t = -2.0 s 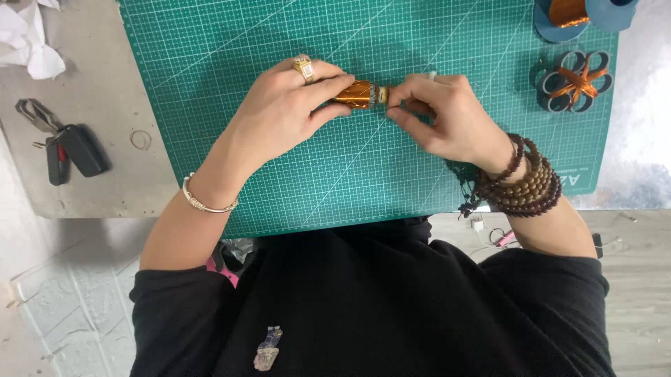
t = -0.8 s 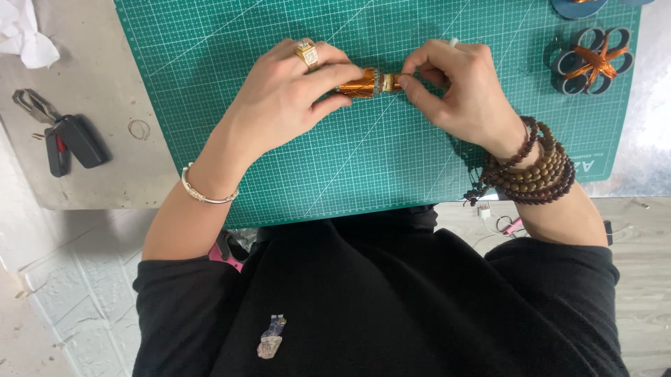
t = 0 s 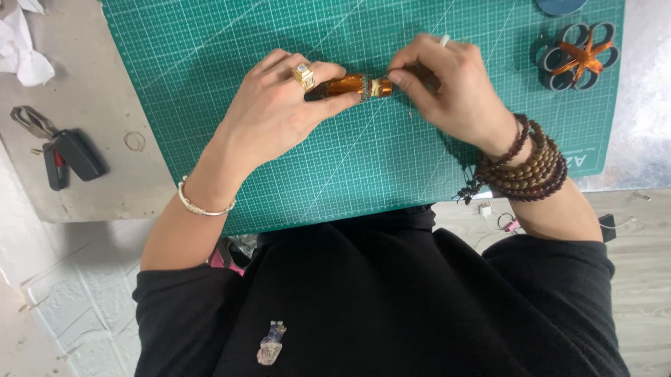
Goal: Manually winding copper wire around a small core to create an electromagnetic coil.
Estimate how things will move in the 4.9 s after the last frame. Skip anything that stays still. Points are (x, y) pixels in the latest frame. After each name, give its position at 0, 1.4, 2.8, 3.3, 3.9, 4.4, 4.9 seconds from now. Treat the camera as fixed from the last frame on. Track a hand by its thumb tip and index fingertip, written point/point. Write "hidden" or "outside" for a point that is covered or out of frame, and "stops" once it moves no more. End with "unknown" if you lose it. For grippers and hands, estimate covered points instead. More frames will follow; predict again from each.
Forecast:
left hand: (330, 94)/(359, 94) (359, 102)/(359, 96) (350, 96)/(352, 99) (344, 97)/(351, 99) (318, 66)/(319, 74) (350, 91)/(348, 90) (352, 97)/(350, 96)
right hand: (390, 73)/(393, 71) (379, 93)/(374, 92) (374, 102)/(367, 101) (371, 105)/(363, 101) (387, 95)/(389, 95) (378, 101)/(382, 97) (377, 102)/(382, 96)

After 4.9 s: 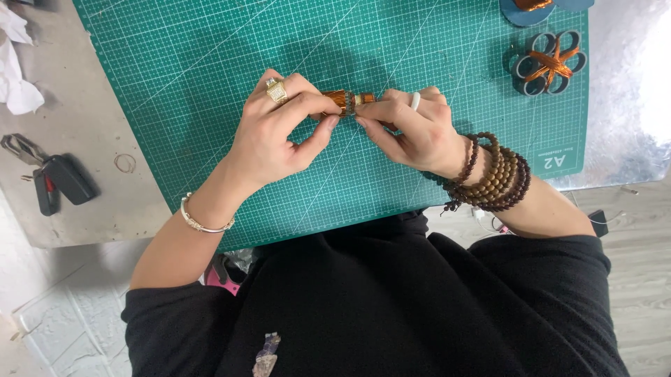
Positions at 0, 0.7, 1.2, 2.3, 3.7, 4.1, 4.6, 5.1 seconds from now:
left hand: (335, 111)/(333, 111) (306, 96)/(309, 99) (319, 97)/(316, 92) (342, 117)/(357, 102) (342, 116)/(353, 102) (334, 119)/(343, 87) (332, 121)/(336, 88) (332, 119)/(335, 87)
right hand: (360, 115)/(364, 109) (373, 99)/(376, 104) (371, 97)/(370, 97) unknown

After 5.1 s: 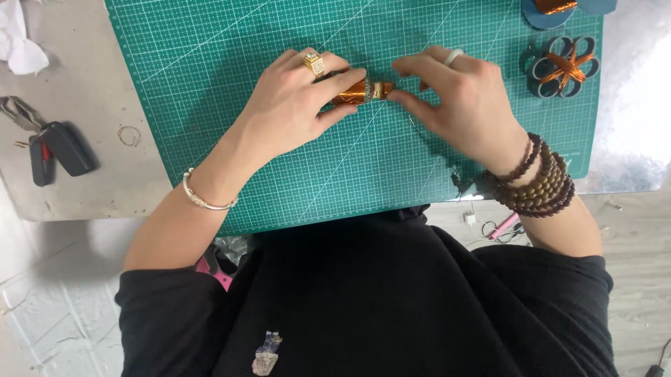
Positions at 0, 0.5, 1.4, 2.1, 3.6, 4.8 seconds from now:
left hand: (352, 106)/(361, 73) (359, 107)/(359, 70) (364, 80)/(362, 81) (337, 71)/(334, 70) (335, 110)/(338, 74) (336, 110)/(339, 73)
right hand: (390, 95)/(397, 66) (419, 63)/(419, 58) (376, 86)/(383, 57) (398, 83)/(399, 85) (385, 87)/(388, 85) (386, 88)/(386, 88)

